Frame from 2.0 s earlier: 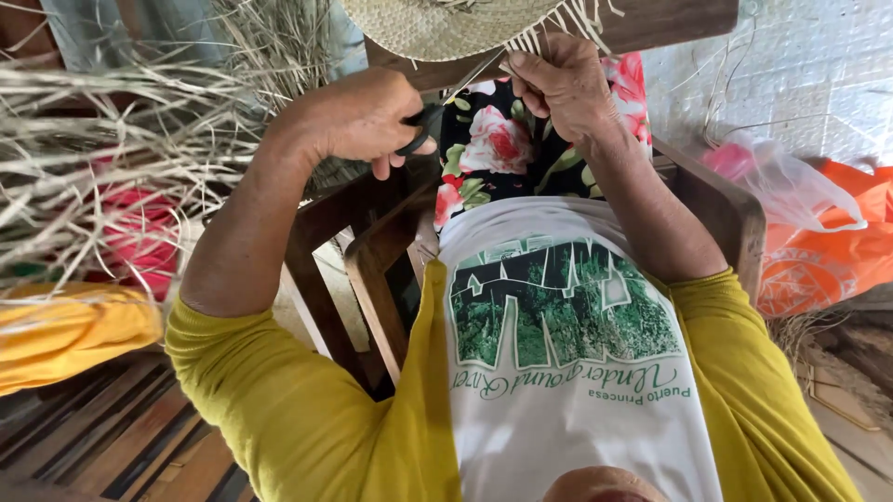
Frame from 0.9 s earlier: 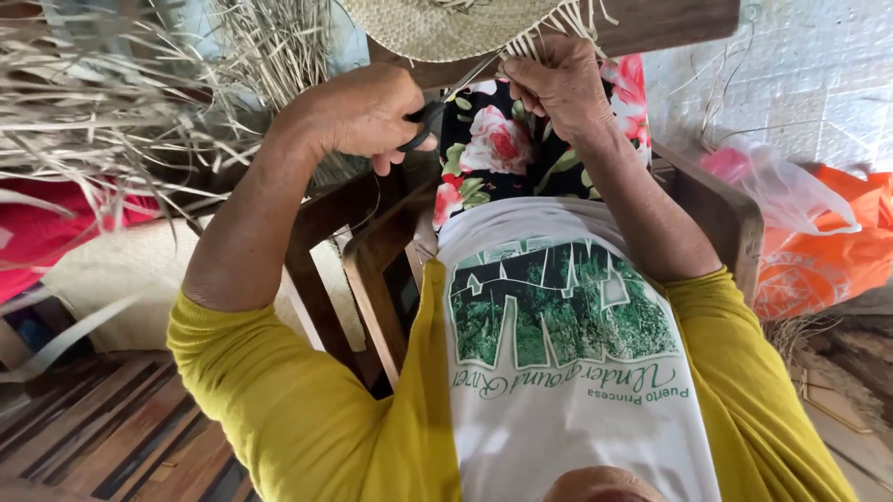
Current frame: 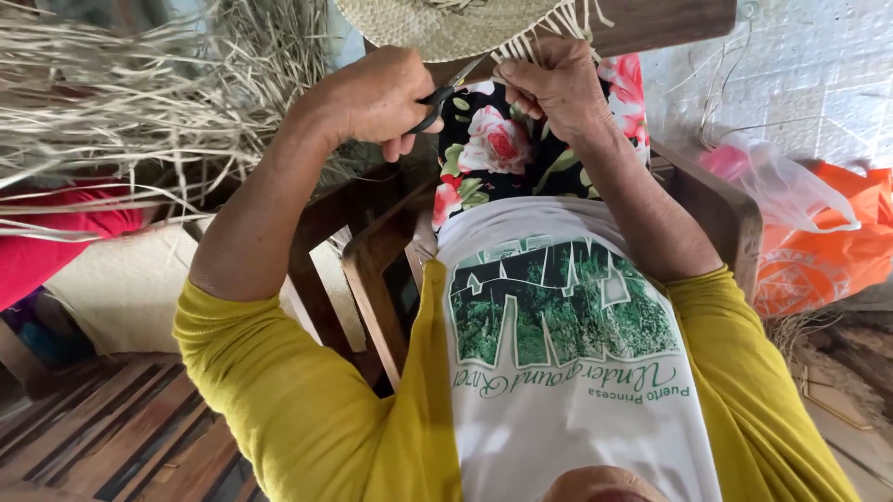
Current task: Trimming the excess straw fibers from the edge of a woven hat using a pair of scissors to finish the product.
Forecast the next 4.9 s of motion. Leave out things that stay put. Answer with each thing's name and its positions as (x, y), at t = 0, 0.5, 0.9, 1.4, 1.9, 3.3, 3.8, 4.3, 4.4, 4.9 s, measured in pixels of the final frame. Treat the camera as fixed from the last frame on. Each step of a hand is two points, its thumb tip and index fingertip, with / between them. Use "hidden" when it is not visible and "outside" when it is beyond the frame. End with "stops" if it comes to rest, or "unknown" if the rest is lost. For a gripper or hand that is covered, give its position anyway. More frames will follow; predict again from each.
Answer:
black-handled scissors: (448, 89) (436, 114) (448, 101) (448, 100) (449, 94) (447, 99) (450, 106) (474, 90) (470, 75) (450, 29)
woven straw hat: (446, 20) (450, 16) (447, 14) (449, 14) (446, 13) (464, 6) (464, 6) (450, 23) (446, 23) (443, 16)
left hand: (434, 129)/(424, 139) (419, 151)/(404, 160) (436, 137)/(417, 151) (438, 139)/(419, 152) (441, 130)/(419, 145) (433, 128)/(433, 138) (451, 133)/(451, 110) (461, 90)/(454, 53) (449, 80)/(452, 45) (443, 42)/outside
right hand: (500, 61)/(518, 85) (522, 49)/(541, 85) (516, 53)/(528, 87) (515, 51)/(524, 80) (510, 53)/(520, 79) (512, 97)/(509, 110) outside (555, 24)/(560, 40) (552, 22)/(557, 33) (532, 21)/(540, 34)

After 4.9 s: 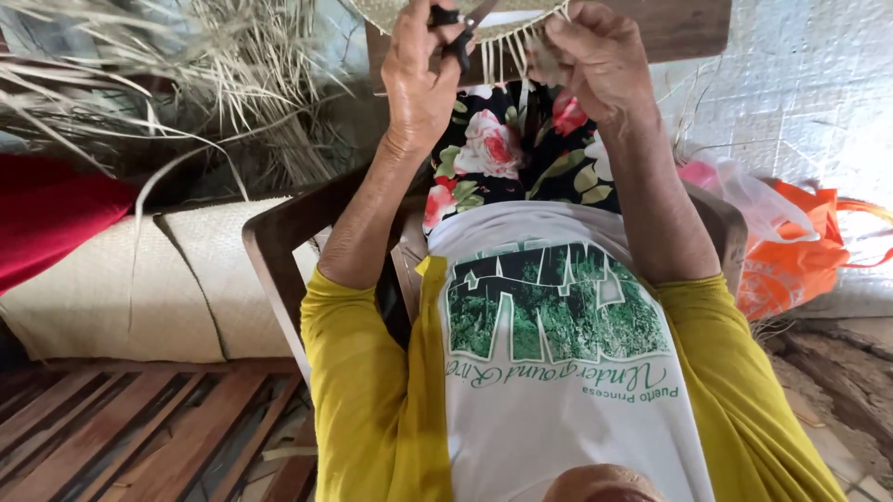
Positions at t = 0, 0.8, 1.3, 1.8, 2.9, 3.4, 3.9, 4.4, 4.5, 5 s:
black-handled scissors: (465, 28) (492, 31) (461, 28) (438, 109) (458, 74) (457, 78) (464, 75) (450, 102) (453, 96) (464, 83)
woven straw hat: (467, 11) (501, 19) (491, 10) (472, 9) stops
left hand: (453, 40)/outside (475, 44)/(475, 16) (479, 53)/(458, 9) (427, 156)/(412, 161) (449, 106)/(427, 117) (448, 113)/(424, 125) (458, 114)/(438, 125) (442, 140)/(418, 149) (445, 136)/(415, 147) (454, 121)/(424, 133)
right hand: (548, 25)/(554, 39) (506, 42)/(505, 55) (516, 49)/(518, 58) (513, 45)/(519, 57) (509, 52)/(518, 65) (513, 56)/(521, 68) (518, 57)/(529, 71) (521, 53)/(528, 62) (518, 54)/(525, 60) (509, 60)/(518, 66)

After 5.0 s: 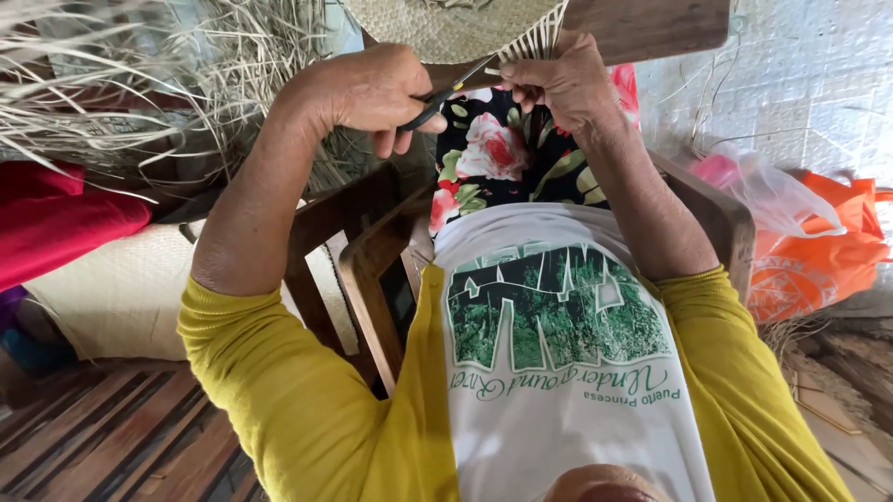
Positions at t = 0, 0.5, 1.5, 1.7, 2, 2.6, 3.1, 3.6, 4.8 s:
left hand: (441, 129)/(412, 142) (432, 136)/(422, 142) (438, 128)/(417, 137) (440, 125)/(420, 134) (431, 138)/(412, 147) (439, 130)/(413, 140) (441, 127)/(429, 131) (427, 135)/(421, 143) (448, 122)/(435, 132)
right hand: (498, 64)/(507, 70) (508, 55)/(516, 68) (496, 66)/(502, 74) (504, 57)/(512, 76) (507, 55)/(521, 73) (514, 51)/(527, 70) (516, 53)/(527, 76) (514, 57)/(526, 77) (522, 44)/(536, 73)

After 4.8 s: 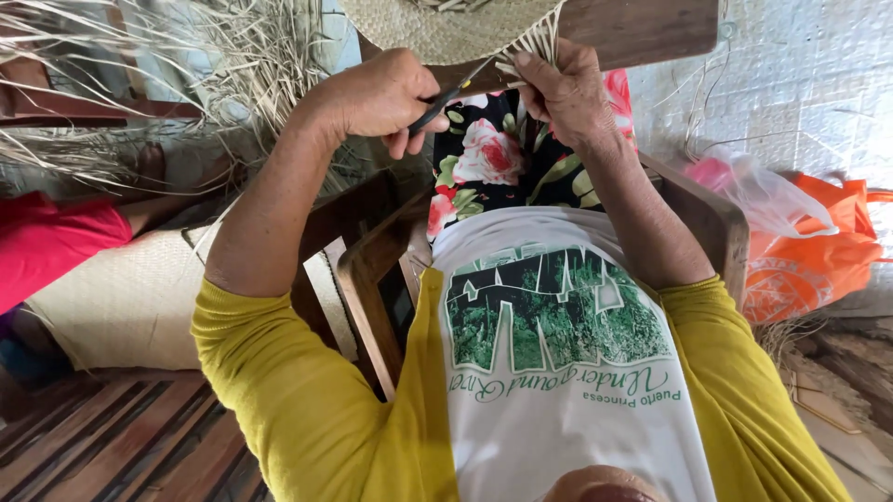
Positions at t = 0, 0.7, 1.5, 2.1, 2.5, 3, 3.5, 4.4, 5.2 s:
black-handled scissors: (453, 92) (444, 105) (441, 106) (446, 105) (445, 101) (457, 89) (437, 113) (440, 108) (442, 104)
left hand: (444, 130)/(432, 140) (436, 141)/(415, 153) (433, 145)/(412, 154) (439, 143)/(415, 150) (433, 137)/(417, 146) (445, 130)/(431, 141) (426, 154)/(412, 162) (432, 150)/(410, 159) (434, 144)/(414, 154)

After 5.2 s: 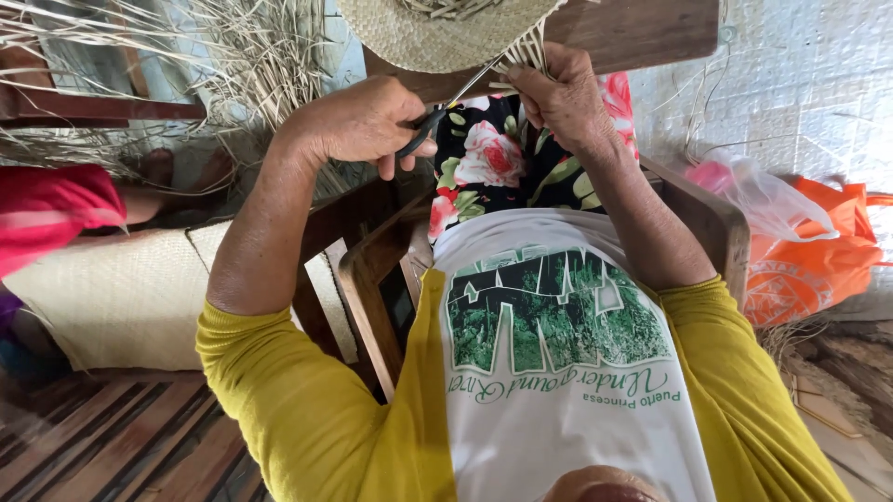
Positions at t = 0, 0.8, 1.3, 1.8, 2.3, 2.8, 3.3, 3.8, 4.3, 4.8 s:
black-handled scissors: (442, 110) (436, 129) (393, 72) (397, 74) (437, 70) (425, 53) (427, 58) (444, 60) (423, 56) (437, 141)
woven straw hat: (446, 24) (459, 26) (459, 34) (460, 39) (454, 40) (450, 42) (450, 48) (472, 46) (458, 39) (461, 38)
bunch of straw trimmings: (504, 85) (509, 95) (540, 165) hidden hidden hidden hidden hidden hidden hidden
left hand: (434, 149)/(414, 158) (426, 161)/(418, 163) (423, 99)/(418, 82) (431, 97)/(418, 76) (465, 90)/(446, 59) (454, 83)/(436, 47) (452, 82)/(430, 48) (464, 72)/(433, 34) (445, 69)/(433, 41) (428, 166)/(426, 170)
right hand: (506, 65)/(524, 94) (513, 85)/(512, 104) (542, 155)/(547, 167) unknown

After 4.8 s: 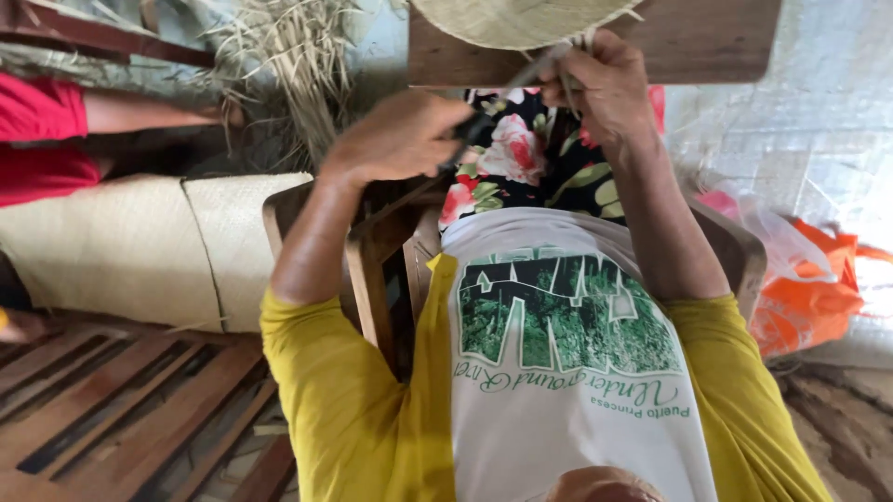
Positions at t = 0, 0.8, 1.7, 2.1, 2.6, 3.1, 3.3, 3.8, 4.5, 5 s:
black-handled scissors: (483, 119) (489, 100) (490, 87) (492, 77) (498, 71) (486, 86) (490, 80) (504, 67) (493, 78) (489, 80)
woven straw hat: (523, 17) (516, 10) (512, 8) stops
left hand: (469, 143)/(465, 147) (474, 137)/(454, 141) (479, 125)/(450, 131) (477, 113)/(454, 120) (479, 106)/(463, 113) (467, 122)/(445, 132) (471, 116)/(453, 123) (487, 102)/(465, 112) (474, 117)/(452, 126) (472, 118)/(445, 126)
right hand: (555, 49)/(559, 57) (559, 53)/(567, 62) (554, 49)/(565, 63) (554, 50)/(561, 68) (553, 55)/(560, 70) (548, 57)/(556, 69) (548, 56)/(557, 70) (554, 49)/(550, 64) (547, 56)/(552, 76) (548, 52)/(551, 75)

